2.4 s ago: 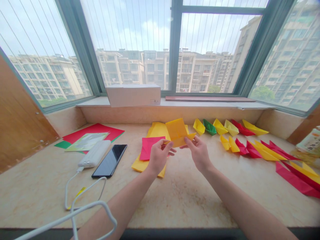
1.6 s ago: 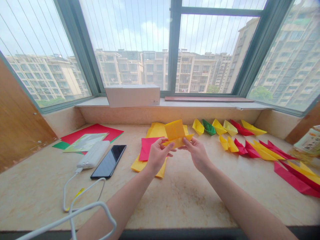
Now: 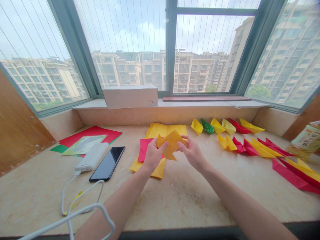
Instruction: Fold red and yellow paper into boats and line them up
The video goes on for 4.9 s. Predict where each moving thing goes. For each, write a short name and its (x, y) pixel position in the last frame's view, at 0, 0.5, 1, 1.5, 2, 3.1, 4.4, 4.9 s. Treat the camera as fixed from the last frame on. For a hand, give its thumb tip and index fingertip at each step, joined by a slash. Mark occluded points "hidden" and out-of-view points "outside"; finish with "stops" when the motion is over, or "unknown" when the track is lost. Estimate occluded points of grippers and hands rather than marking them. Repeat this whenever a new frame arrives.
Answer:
yellow paper boat: (171, 143) (168, 146) (173, 154) (175, 153) (174, 157) (169, 148) (165, 146) (169, 144)
left hand: (169, 143)/(167, 140) (166, 141)/(163, 140) (171, 145)/(172, 149) (176, 150)/(175, 150) (177, 151)/(175, 150) (168, 144)/(167, 143) (165, 141)/(163, 141) (169, 144)/(163, 137)
right hand: (178, 144)/(178, 139) (177, 149)/(171, 143) (175, 151)/(172, 152) (177, 144)/(179, 143) (175, 147)/(174, 146) (178, 150)/(173, 143) (173, 155)/(169, 157) (180, 141)/(174, 137)

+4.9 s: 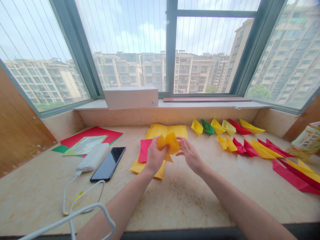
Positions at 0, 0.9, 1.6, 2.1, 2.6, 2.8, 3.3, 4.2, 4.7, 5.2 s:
yellow paper boat: (169, 145) (169, 149) (170, 148) (173, 145) (174, 146) (173, 147) (177, 147) (178, 143) (176, 145) (176, 145)
left hand: (169, 145)/(163, 138) (168, 148)/(167, 143) (163, 146)/(165, 141) (164, 143)/(168, 139) (166, 143)/(166, 139) (165, 141)/(166, 140) (171, 144)/(169, 140) (175, 147)/(172, 141) (172, 146)/(169, 142) (174, 147)/(170, 147)
right hand: (180, 142)/(174, 138) (175, 151)/(170, 145) (176, 146)/(175, 139) (181, 141)/(178, 137) (182, 140)/(178, 137) (179, 144)/(177, 138) (184, 138)/(181, 139) (182, 141)/(181, 141) (180, 144)/(178, 141) (177, 146)/(176, 144)

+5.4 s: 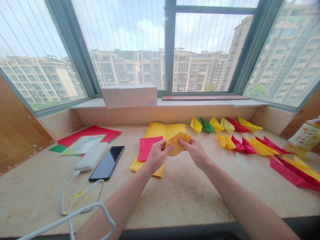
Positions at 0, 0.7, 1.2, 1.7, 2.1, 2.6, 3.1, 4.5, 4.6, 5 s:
yellow paper boat: (178, 143) (177, 149) (172, 143) (174, 146) (174, 143) (166, 139) (165, 139) (168, 140) stops
left hand: (174, 146)/(173, 145) (176, 152)/(173, 147) (172, 146)/(167, 135) (178, 150)/(178, 142) (176, 147)/(178, 139) (164, 138)/(165, 136) (164, 139)/(163, 136) (167, 141)/(166, 138) stops
right hand: (179, 141)/(177, 140) (177, 146)/(176, 142) (176, 144)/(174, 146) (174, 145)/(173, 143) (173, 146)/(170, 150) (175, 144)/(175, 139) (174, 149)/(172, 143) (182, 142)/(178, 139) (182, 141)/(180, 137) (178, 142)/(176, 141)

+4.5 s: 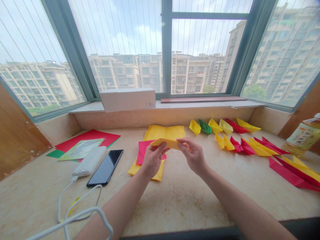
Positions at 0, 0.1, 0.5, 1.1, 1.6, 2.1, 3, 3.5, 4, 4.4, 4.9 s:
yellow paper boat: (166, 143) (167, 144) (167, 144) (170, 148) (172, 151) (171, 146) (170, 146) (167, 145) (168, 147) (170, 147) (170, 151)
left hand: (166, 144)/(165, 141) (166, 144)/(165, 141) (166, 144)/(164, 140) (171, 153)/(172, 153) (169, 153)/(170, 154) (165, 146)/(164, 152) (162, 144)/(161, 147) (160, 142)/(159, 147) (162, 143)/(162, 145) (162, 143)/(161, 151) (166, 146)/(164, 156)
right hand: (180, 144)/(177, 142) (180, 144)/(178, 139) (177, 144)/(175, 144) (175, 150)/(172, 149) (174, 149)/(173, 151) (177, 144)/(175, 146) (176, 146)/(176, 148) (175, 149)/(174, 139) (178, 146)/(175, 149) (178, 147)/(175, 145) (175, 152)/(174, 152)

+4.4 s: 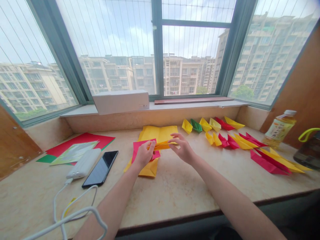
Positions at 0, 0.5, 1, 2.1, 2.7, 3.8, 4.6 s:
yellow paper boat: (162, 145) (161, 150) (161, 151) (159, 152) (158, 153) (159, 153) (160, 155)
left hand: (155, 142)/(155, 150) (159, 145)/(157, 154) (159, 145)/(157, 155) (159, 145)/(157, 155) (160, 145)/(157, 155) (160, 146)/(159, 152) (162, 152)/(164, 153)
right hand: (170, 145)/(168, 143) (168, 150)/(167, 150) (167, 150)/(166, 148) (167, 151)/(166, 151) (166, 150)/(165, 150) (166, 150)/(166, 152) (166, 153)/(165, 155)

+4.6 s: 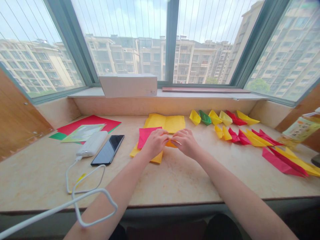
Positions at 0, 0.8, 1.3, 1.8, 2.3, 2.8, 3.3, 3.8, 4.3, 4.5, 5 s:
yellow paper boat: (170, 142) (174, 139) (263, 154) (302, 172) outside stops
red paper square: (148, 137) (148, 137) (148, 137) (148, 137) (148, 137) (148, 137) (151, 141) (158, 147) (169, 138) (170, 142) (164, 141)
left hand: (168, 140)/(170, 141) (167, 139)/(170, 139) (167, 137)/(168, 137) (165, 137)/(166, 138) (164, 136)/(165, 138) (149, 143)/(148, 141) (155, 150)/(152, 147) (154, 150)/(153, 136) (160, 134)/(161, 133) (159, 137)/(163, 138) (154, 135)/(156, 133)
right hand: (171, 141)/(170, 143) (171, 140)/(172, 142) (234, 142)/(234, 144) (263, 152)/(263, 155) (249, 151)/(249, 152) (174, 139)/(171, 140) (168, 147)/(161, 143) (177, 135)/(175, 134) (176, 135)/(179, 129) (176, 135)/(177, 133) (175, 137)/(178, 127)

